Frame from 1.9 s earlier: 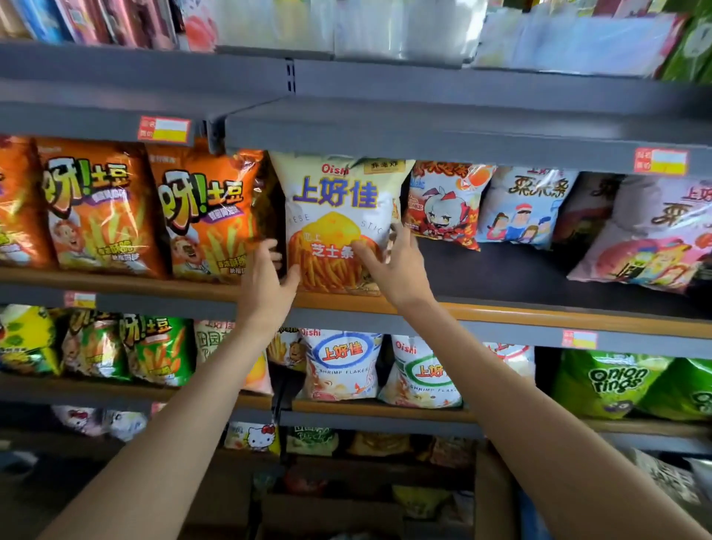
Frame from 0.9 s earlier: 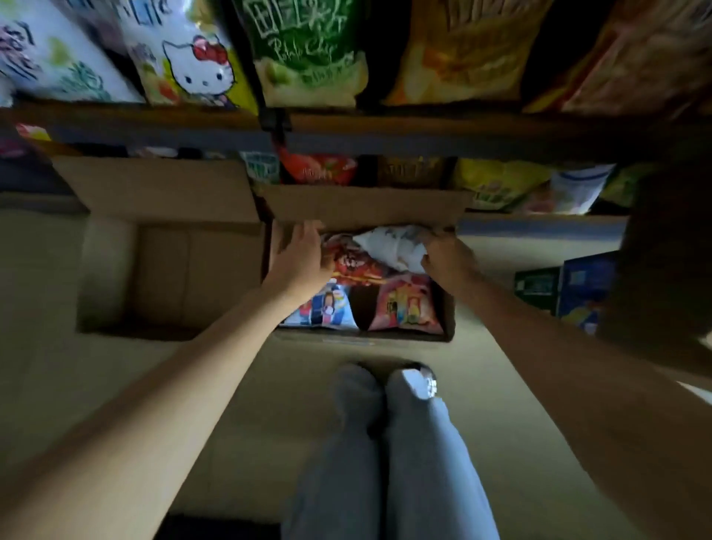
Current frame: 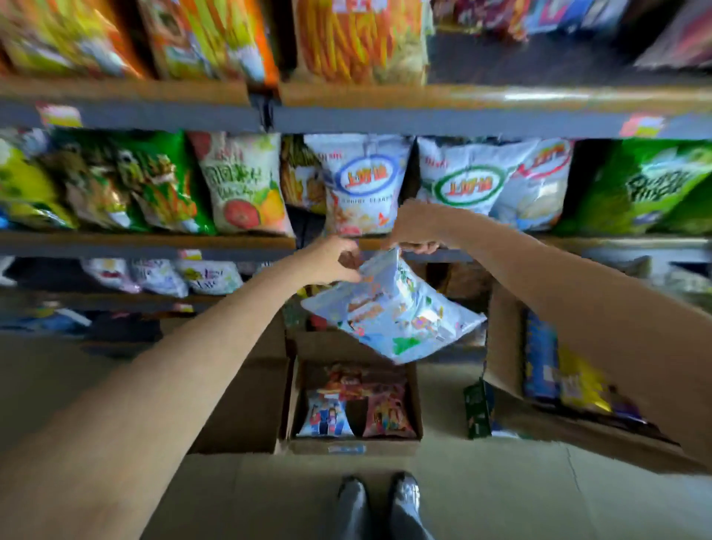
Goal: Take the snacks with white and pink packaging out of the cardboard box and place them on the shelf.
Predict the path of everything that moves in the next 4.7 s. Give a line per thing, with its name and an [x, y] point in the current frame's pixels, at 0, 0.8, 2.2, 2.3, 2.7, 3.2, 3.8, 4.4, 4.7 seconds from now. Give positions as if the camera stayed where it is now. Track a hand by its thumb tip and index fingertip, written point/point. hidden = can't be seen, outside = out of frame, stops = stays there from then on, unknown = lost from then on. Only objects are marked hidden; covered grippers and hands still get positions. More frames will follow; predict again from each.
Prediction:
pale blue corn sticks bag: [394, 308] [514, 111] outside [711, 1] outside outside stops
red and white cartoon snack bag: [358, 381] [358, 381] [358, 381] [358, 381] [358, 381] [358, 381] [358, 381] [358, 381] [336, 377]
left hand: [365, 275]/[359, 254] [371, 19]/[365, 12] outside outside outside [587, 21]/outside [316, 348]/[314, 333] [309, 394]/[311, 391] [293, 386]/[296, 381]
right hand: [384, 246]/[404, 244] outside/[616, 136] outside outside outside [670, 1]/outside [392, 334]/[387, 325] [355, 401]/[359, 380] [349, 376]/[354, 372]

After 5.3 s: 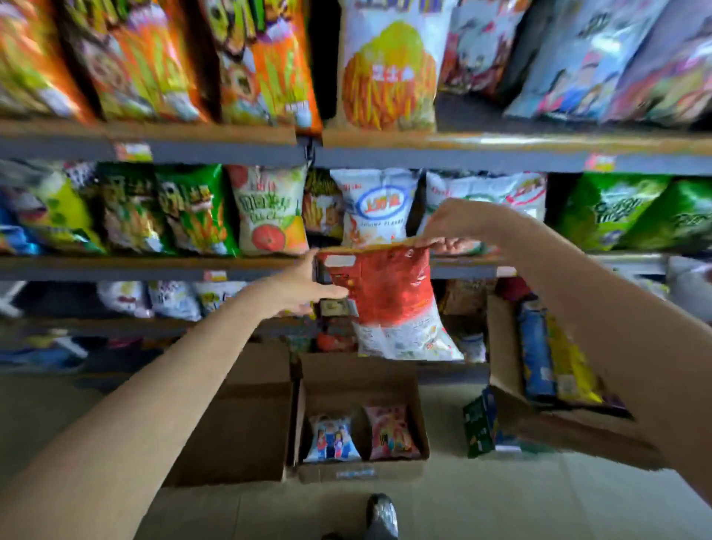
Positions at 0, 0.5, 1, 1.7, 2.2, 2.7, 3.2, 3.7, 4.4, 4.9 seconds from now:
red and white cartoon snack bag: [389, 301] [404, 247] [368, 63] [569, 71] [581, 82] [519, 54] [505, 54] [497, 53] stops
pale blue corn sticks bag: [332, 439] [332, 439] [332, 439] [332, 439] [332, 439] [332, 439] [332, 439] [332, 439] [332, 439] [331, 415]
left hand: [351, 286]/[322, 245] [425, 165]/[406, 142] [284, 15]/[271, 29] [471, 2]/[451, 10] [566, 64]/[537, 63] [497, 86]/[477, 50] [469, 94]/[475, 74] [392, 279]/[395, 266] [301, 432]/[301, 423] [294, 400]/[291, 398]
right hand: [410, 243]/[434, 247] [396, 130]/[407, 165] [492, 135]/[458, 185] outside/[636, 92] [614, 57]/[578, 93] [527, 54]/[546, 29] [520, 78]/[541, 63] [445, 242]/[436, 242] [340, 439]/[353, 430] [338, 408]/[350, 400]

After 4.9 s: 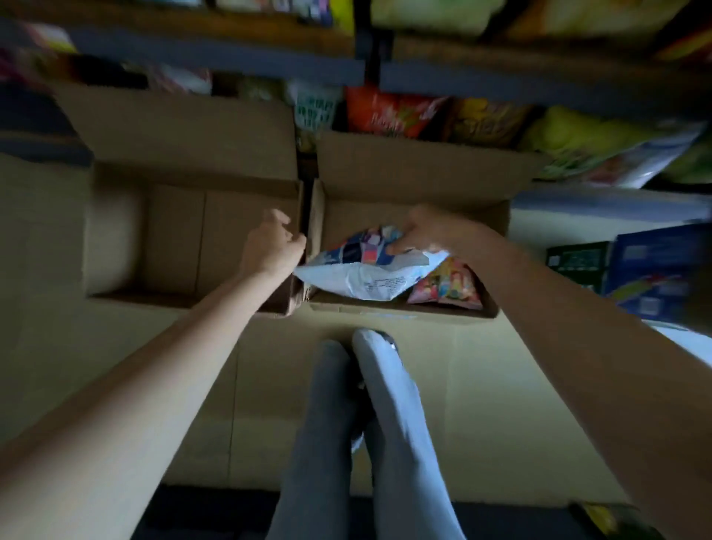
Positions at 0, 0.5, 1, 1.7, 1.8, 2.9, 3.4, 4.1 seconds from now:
pink corn sticks bag: [447, 284] [447, 284] [447, 284] [447, 284] [447, 284] [447, 284] [447, 284] [436, 267]

